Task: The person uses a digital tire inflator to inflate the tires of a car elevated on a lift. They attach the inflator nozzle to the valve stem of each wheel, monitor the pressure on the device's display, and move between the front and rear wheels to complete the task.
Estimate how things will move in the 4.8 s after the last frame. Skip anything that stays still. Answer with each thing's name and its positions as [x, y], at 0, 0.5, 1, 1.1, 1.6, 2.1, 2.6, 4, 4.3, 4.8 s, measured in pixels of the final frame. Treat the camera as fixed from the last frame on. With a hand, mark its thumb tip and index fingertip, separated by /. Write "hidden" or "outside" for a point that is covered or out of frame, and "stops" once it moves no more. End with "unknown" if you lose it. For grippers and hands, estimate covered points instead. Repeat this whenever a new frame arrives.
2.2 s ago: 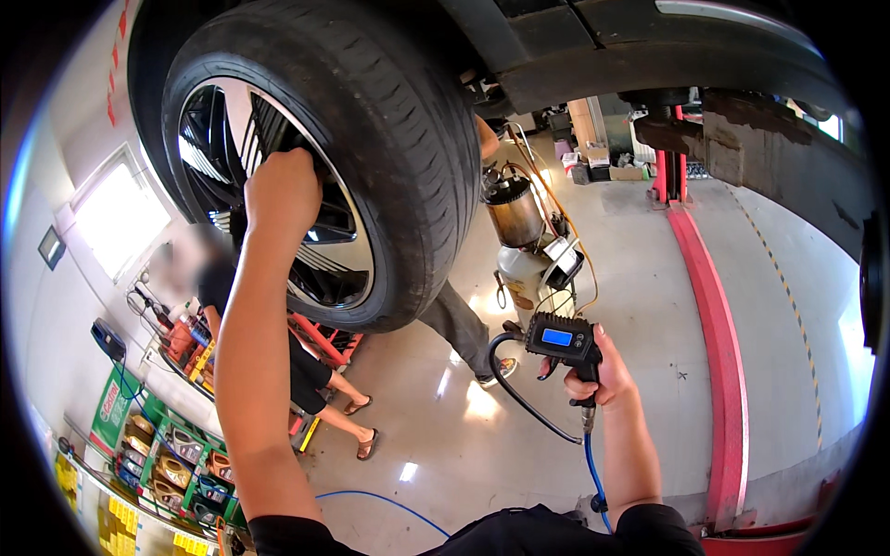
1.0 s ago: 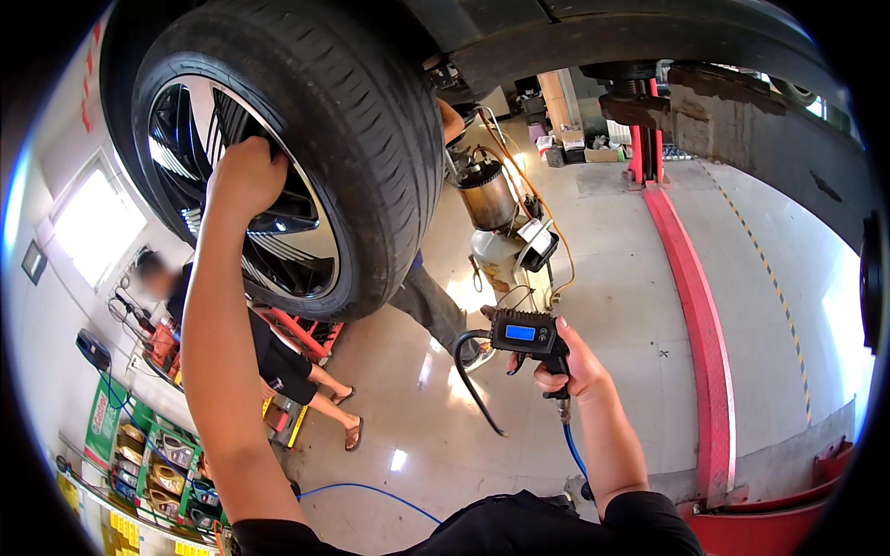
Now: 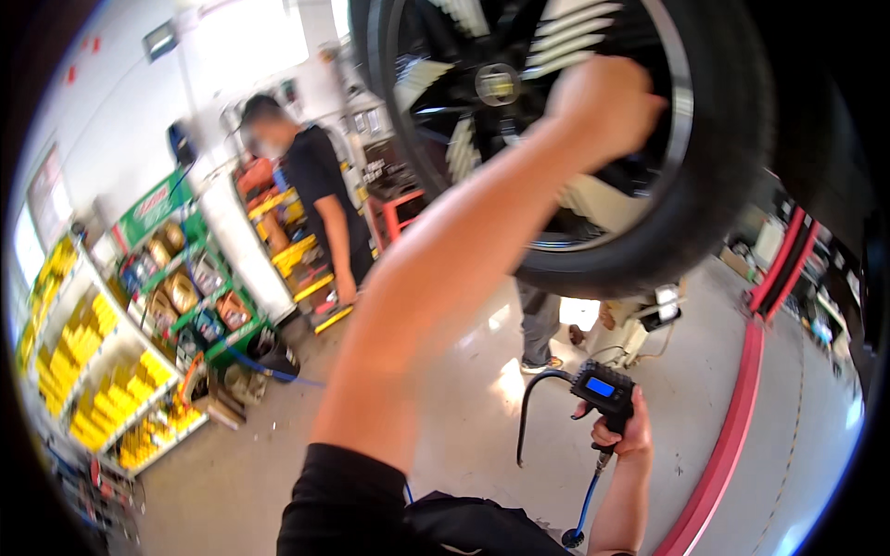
black digital tire inflator with nozzle hose: [604, 389] [485, 355] [486, 342] [479, 307] [449, 223] [487, 194] [540, 161] [648, 133] [659, 130] [659, 132]
long blue air hose: [285, 377] [305, 346] [347, 318] [351, 310] [352, 227] [467, 181] [518, 153] [615, 110] [630, 110] [637, 114]
left hand: [653, 106]/[625, 109] [431, 365]/[436, 383] [413, 357]/[414, 361] [401, 340]/[402, 343] [410, 255]/[410, 256] [456, 215]/[458, 219] [512, 180]/[512, 183] [691, 132]/[693, 136] [685, 122]/[689, 124] [682, 119]/[684, 125]
right hand: [644, 382]/[588, 394] [507, 337]/[481, 357] [471, 289]/[455, 317] [472, 267]/[455, 292] [448, 194]/[435, 220] [494, 170]/[479, 178] [544, 144]/[532, 151] [640, 126]/[651, 140] [651, 124]/[658, 137] [651, 126]/[657, 140]

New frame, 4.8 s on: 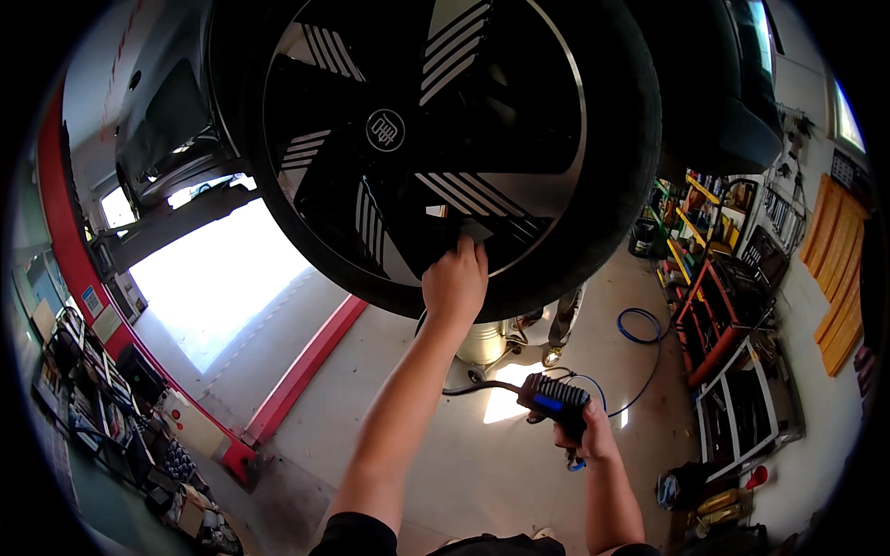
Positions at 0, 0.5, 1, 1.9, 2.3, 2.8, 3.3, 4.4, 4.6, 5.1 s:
black digital tire inflator with nozzle hose: [553, 400] [566, 367] [573, 362] [555, 358] [564, 352] [549, 363] [528, 372] [561, 356] [564, 344] [558, 336]
long blue air hose: [651, 341] [688, 346] [701, 366] [698, 366] [695, 369] [694, 370] [688, 372] [675, 377] [676, 368] [659, 352]
left hand: [478, 245]/[467, 260] [458, 237]/[449, 251] [451, 241]/[443, 256] [425, 241]/[413, 252] [440, 237]/[429, 248] [426, 239]/[416, 272] [327, 357]/[345, 357] [449, 257]/[439, 252] [453, 256]/[441, 253] [461, 256]/[446, 260]
right hand: [590, 402]/[548, 407] [602, 366]/[562, 381] [604, 362]/[571, 378] [594, 353]/[567, 372] [598, 350]/[564, 360] [587, 355]/[559, 375] [591, 362]/[562, 377] [602, 347]/[551, 362] [600, 333]/[549, 345] [594, 325]/[539, 334]

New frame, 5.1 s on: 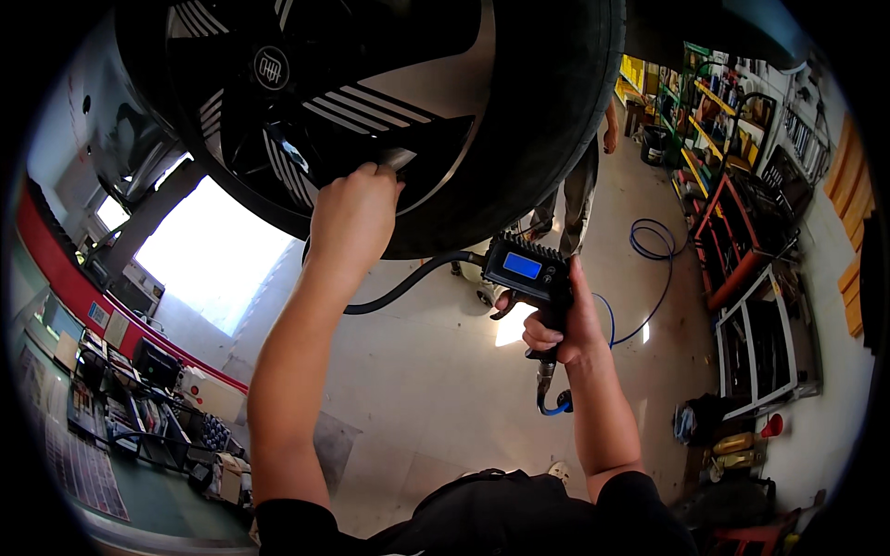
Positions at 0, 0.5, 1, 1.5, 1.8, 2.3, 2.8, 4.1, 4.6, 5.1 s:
black digital tire inflator with nozzle hose: [528, 268] [526, 278] [523, 279] [520, 282] [516, 280] [509, 277] [511, 276] [507, 287] [602, 323] [615, 324]
long blue air hose: [662, 292] [655, 284] [646, 280] [645, 285] [646, 282] [647, 280] [647, 282] [649, 281] [663, 263] [682, 261]
right hand: [578, 253]/[508, 266] [577, 262]/[507, 278] [576, 262]/[506, 279] [573, 267]/[503, 283] [564, 265]/[502, 281] [559, 262]/[496, 275] [560, 262]/[496, 272] [560, 267]/[492, 287] [649, 315]/[586, 311] [649, 318]/[603, 333]

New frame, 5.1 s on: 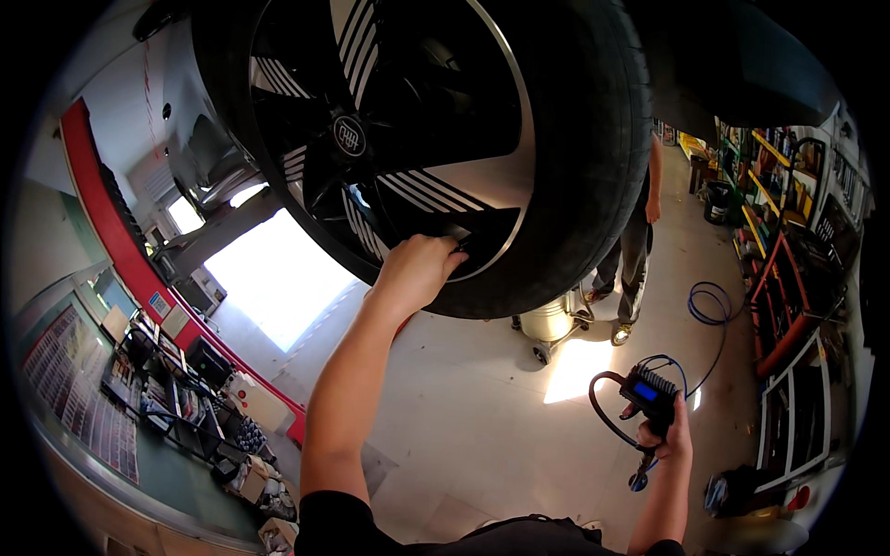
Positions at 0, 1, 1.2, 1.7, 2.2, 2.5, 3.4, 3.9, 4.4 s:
black digital tire inflator with nozzle hose: [649, 393] [636, 395] [630, 396] [627, 392] [624, 401] [620, 411] [612, 420] [603, 416] [599, 417]
long blue air hose: [720, 334] [731, 377] [734, 381] [735, 379] [728, 383] [726, 388] [719, 399] [712, 400] [714, 405]
left hand: [465, 254]/[451, 258] [431, 252]/[423, 246] [413, 253]/[408, 254] [422, 250]/[411, 248] [433, 255]/[418, 252] [441, 248]/[425, 249] [457, 242]/[442, 245] [445, 243]/[429, 250] [448, 242]/[437, 252]
right hand: [682, 389]/[637, 401] [660, 389]/[630, 392] [653, 390]/[624, 393] [650, 386]/[621, 391] [647, 396]/[620, 402] [643, 406]/[615, 412] [633, 416]/[608, 417] [624, 413]/[601, 414] [619, 414]/[597, 413]

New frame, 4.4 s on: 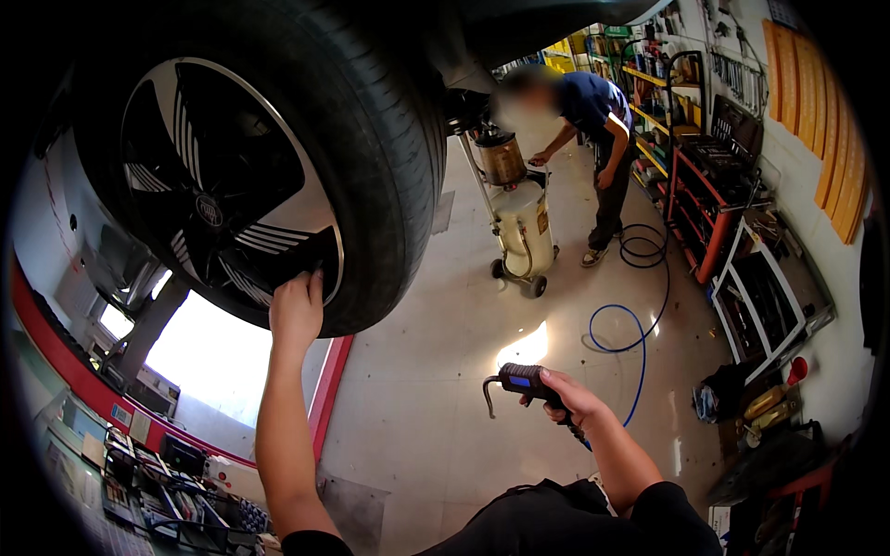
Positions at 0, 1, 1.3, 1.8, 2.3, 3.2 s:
black digital tire inflator with nozzle hose: [526, 381] [500, 395] [511, 429] [565, 422] [571, 455] [644, 389]
long blue air hose: [640, 328] [620, 350] [606, 352] [607, 356] [623, 348] [687, 325]
left hand: [319, 273]/[315, 284] [434, 384]/[444, 380] [459, 429]/[484, 440] [471, 455]/[476, 481] [462, 446]/[461, 450] [628, 390]/[622, 376]
right hand: [543, 371]/[524, 377] [519, 387]/[502, 394] [535, 422]/[513, 427] [573, 427]/[548, 425] [596, 445]/[559, 458] [669, 392]/[646, 399]

